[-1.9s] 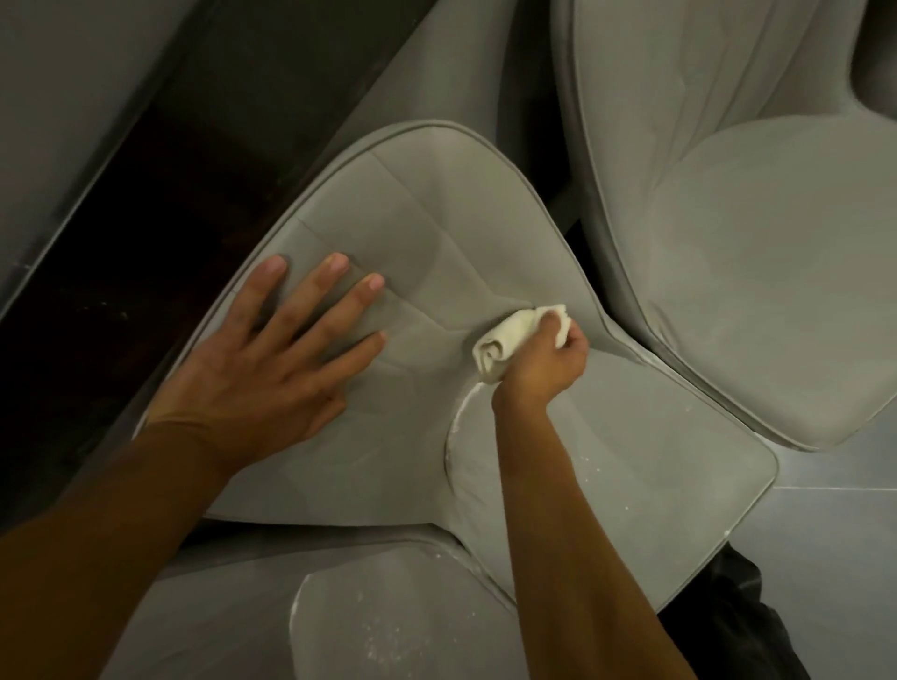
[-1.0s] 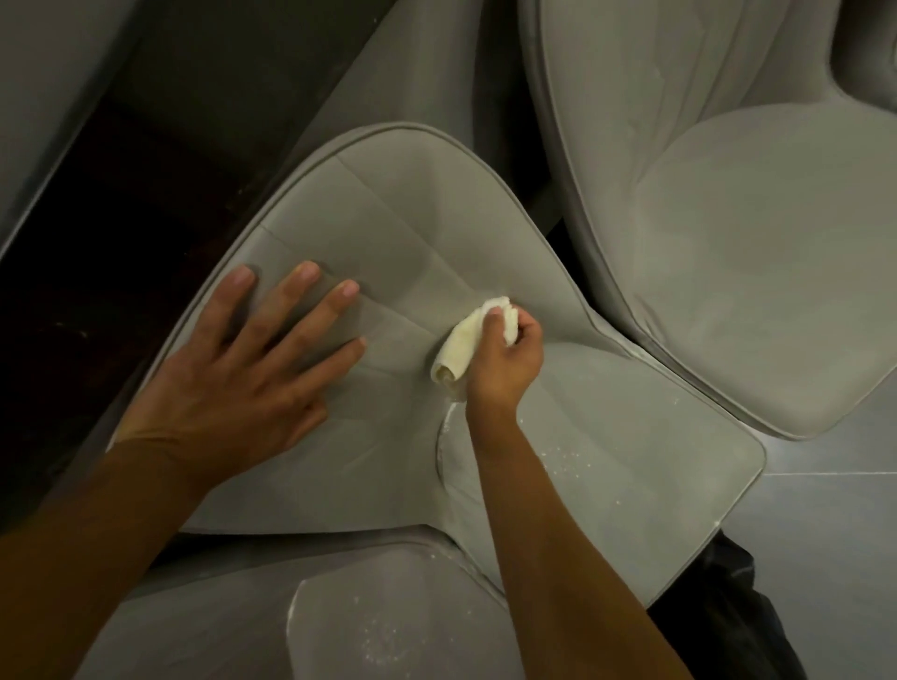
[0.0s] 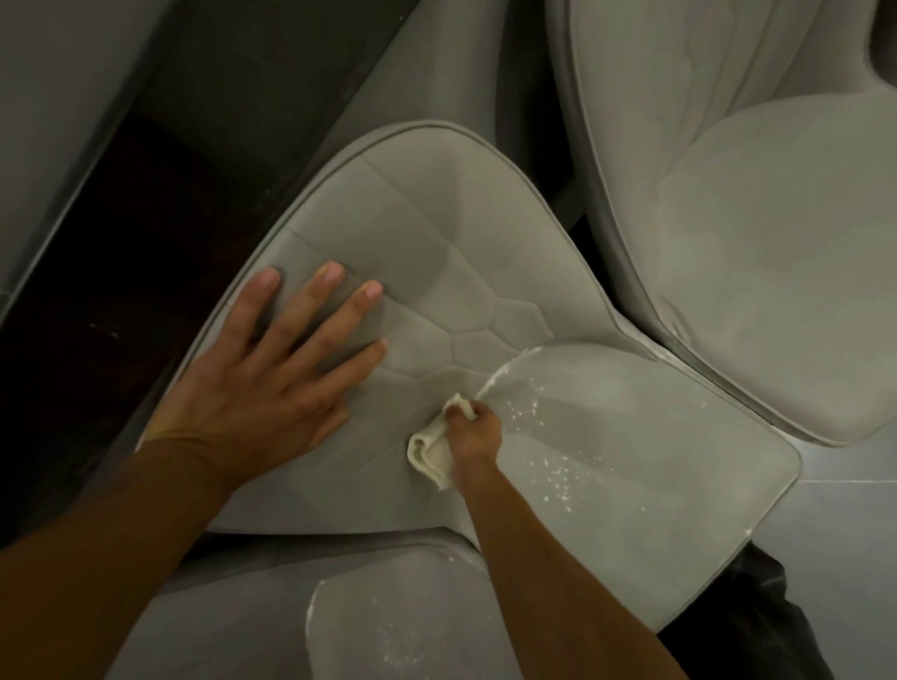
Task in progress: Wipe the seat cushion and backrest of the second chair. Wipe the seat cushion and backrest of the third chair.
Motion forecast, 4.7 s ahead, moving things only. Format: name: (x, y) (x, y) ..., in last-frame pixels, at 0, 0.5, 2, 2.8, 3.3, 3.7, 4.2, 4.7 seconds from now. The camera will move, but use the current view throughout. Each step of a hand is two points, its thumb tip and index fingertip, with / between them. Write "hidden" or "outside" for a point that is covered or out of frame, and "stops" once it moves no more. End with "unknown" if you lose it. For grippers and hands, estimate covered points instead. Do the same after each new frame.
white cleaning cloth: (436, 444) (472, 407) (543, 386) (508, 439) (488, 442) (494, 464) (500, 423) (548, 388)
left hand: (341, 381)/(373, 317) (340, 382)/(370, 319) (521, 529)/(488, 501) (524, 516)/(485, 495) (528, 516)/(482, 494) stops
right hand: (447, 405)/(450, 404) (476, 377)/(482, 379) (536, 357)/(543, 345) (491, 422)/(484, 406) (468, 411)/(473, 404) (472, 444)/(469, 428) (483, 393)/(490, 390) (543, 358)/(551, 352)

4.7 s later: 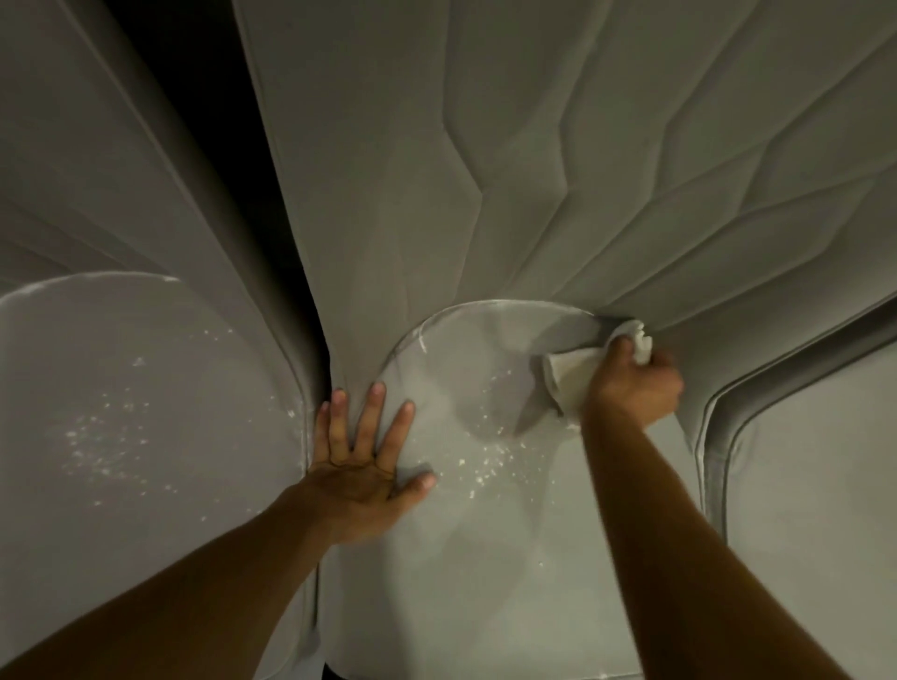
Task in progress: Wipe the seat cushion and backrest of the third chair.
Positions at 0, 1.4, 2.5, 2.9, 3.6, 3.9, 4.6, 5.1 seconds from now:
white cleaning cloth: (584, 373) (450, 365) (566, 377) (469, 360) (494, 330) (566, 356) (441, 373) (449, 393)
right hand: (626, 341)/(629, 347) (452, 347)/(420, 311) (597, 339)/(610, 340) (479, 326)/(484, 306) (499, 346)/(483, 296) (560, 371)/(555, 312) (455, 332)/(462, 310) (457, 359)/(452, 327)

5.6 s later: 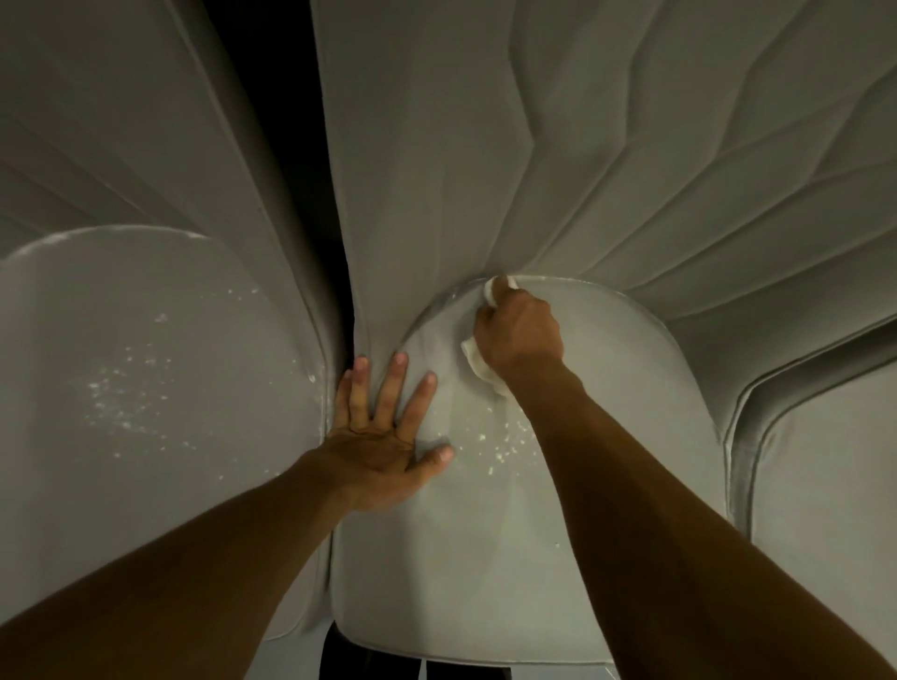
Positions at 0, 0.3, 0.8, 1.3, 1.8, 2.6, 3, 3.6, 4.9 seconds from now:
white cleaning cloth: (481, 345) (453, 367) (447, 349) (548, 352) (449, 355) (537, 338) (470, 336) (485, 337) (573, 350)
right hand: (487, 303)/(493, 289) (444, 335)/(437, 310) (450, 304)/(464, 289) (573, 303)/(575, 292) (446, 318)/(452, 304) (552, 282)/(561, 284) (465, 302)/(468, 293) (499, 278)/(498, 285) (596, 287)/(595, 294)

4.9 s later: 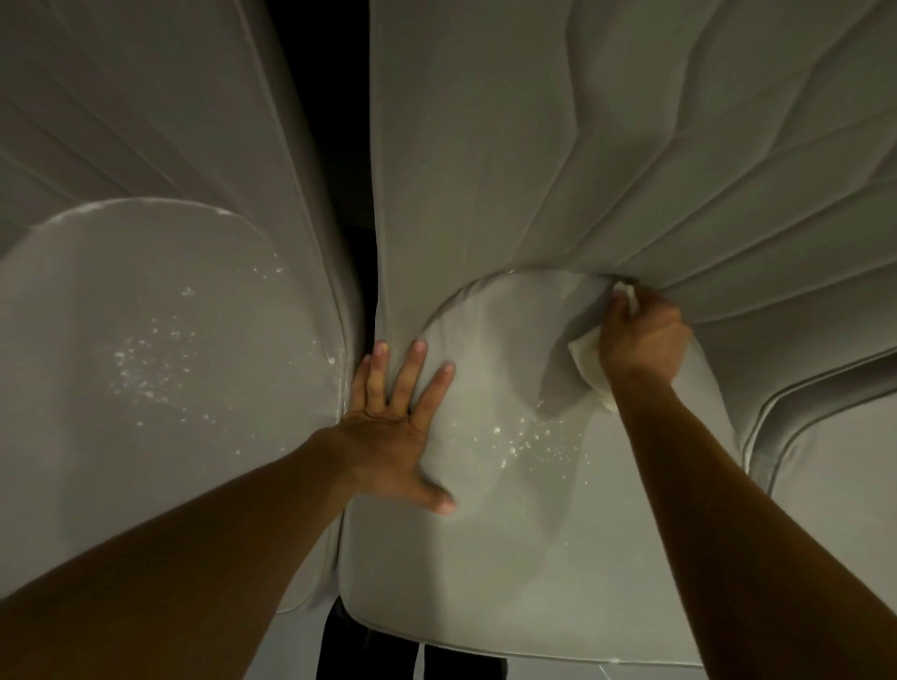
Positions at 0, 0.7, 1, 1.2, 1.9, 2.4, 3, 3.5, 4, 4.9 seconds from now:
white cleaning cloth: (596, 349) (611, 367) (568, 349) (481, 348) (580, 343) (485, 354) (659, 404) (491, 350) (644, 381) (555, 349)
left hand: (449, 510)/(445, 362) (453, 519)/(440, 365) (457, 507)/(420, 370) (454, 507)/(419, 371) (453, 504)/(416, 372) (457, 506)/(417, 363) (457, 507)/(416, 370) stops
right hand: (624, 286)/(621, 293) (646, 316)/(660, 308) (592, 300)/(597, 295) (487, 297)/(494, 282) (624, 293)/(618, 303) (493, 311)/(488, 285) (679, 360)/(681, 346) (483, 317)/(489, 278) (645, 352)/(663, 307) (560, 301)/(561, 289)

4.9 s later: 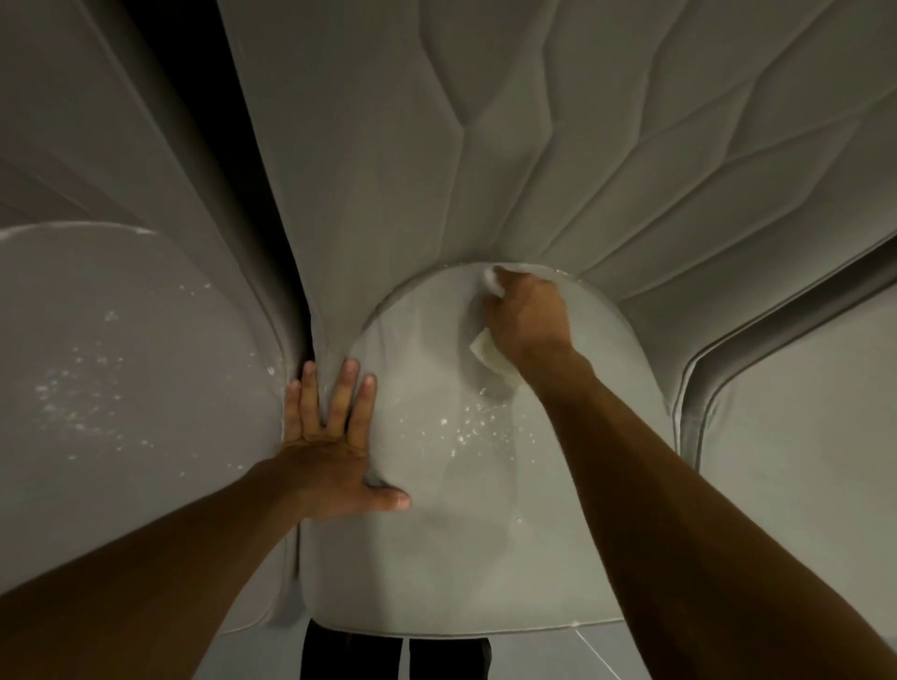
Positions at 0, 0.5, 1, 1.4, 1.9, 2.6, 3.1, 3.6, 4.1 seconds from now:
white cleaning cloth: (492, 336) (546, 344) (497, 345) (556, 345) (537, 340) (525, 338) (536, 356) (518, 347) (516, 342)
left hand: (412, 497)/(360, 372) (408, 501)/(360, 375) (409, 500)/(361, 373) (409, 499)/(359, 375) (411, 499)/(359, 374) (411, 498)/(359, 372) (407, 498)/(351, 398) (406, 497)/(358, 383) (404, 498)/(356, 381)
right hand: (490, 291)/(492, 279) (564, 289)/(572, 287) (488, 300)/(487, 275) (580, 294)/(582, 308) (553, 284)/(557, 286) (547, 284)/(551, 273) (538, 291)/(546, 288) (507, 290)/(515, 287) (509, 284)/(531, 286)

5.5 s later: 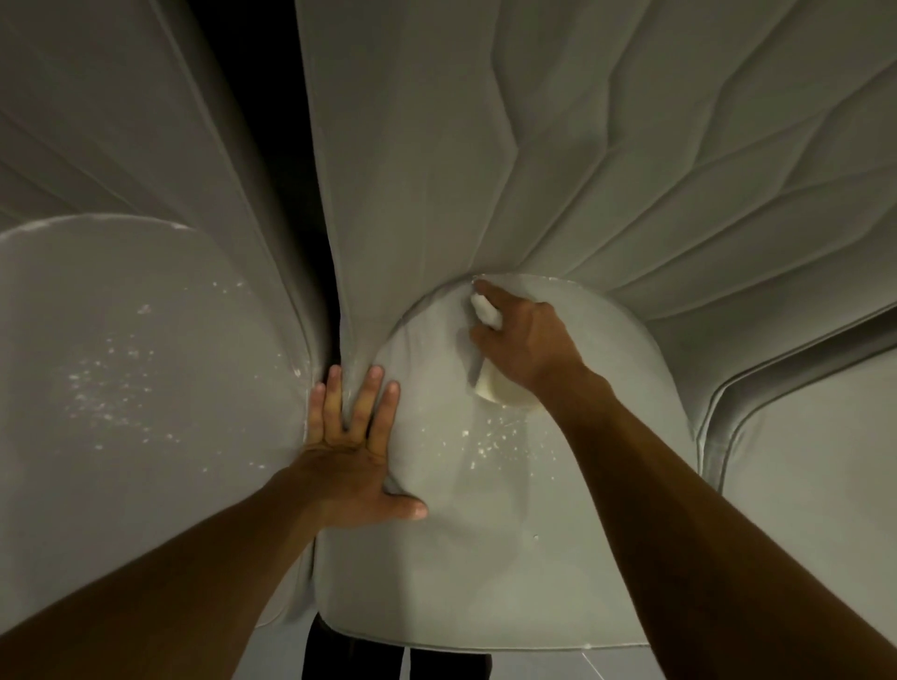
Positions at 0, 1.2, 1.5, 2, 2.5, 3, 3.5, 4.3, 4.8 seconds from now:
white cleaning cloth: (492, 358) (547, 347) (558, 322) (552, 304) (464, 315) (462, 320) (551, 374) (557, 421) (693, 495)
right hand: (475, 320)/(479, 280) (542, 317)/(553, 315) (564, 296)/(601, 275) (546, 296)/(552, 289) (475, 324)/(458, 291) (463, 310)/(452, 287) (547, 395)/(556, 365) (557, 446)/(562, 408) (691, 515)/(708, 491)

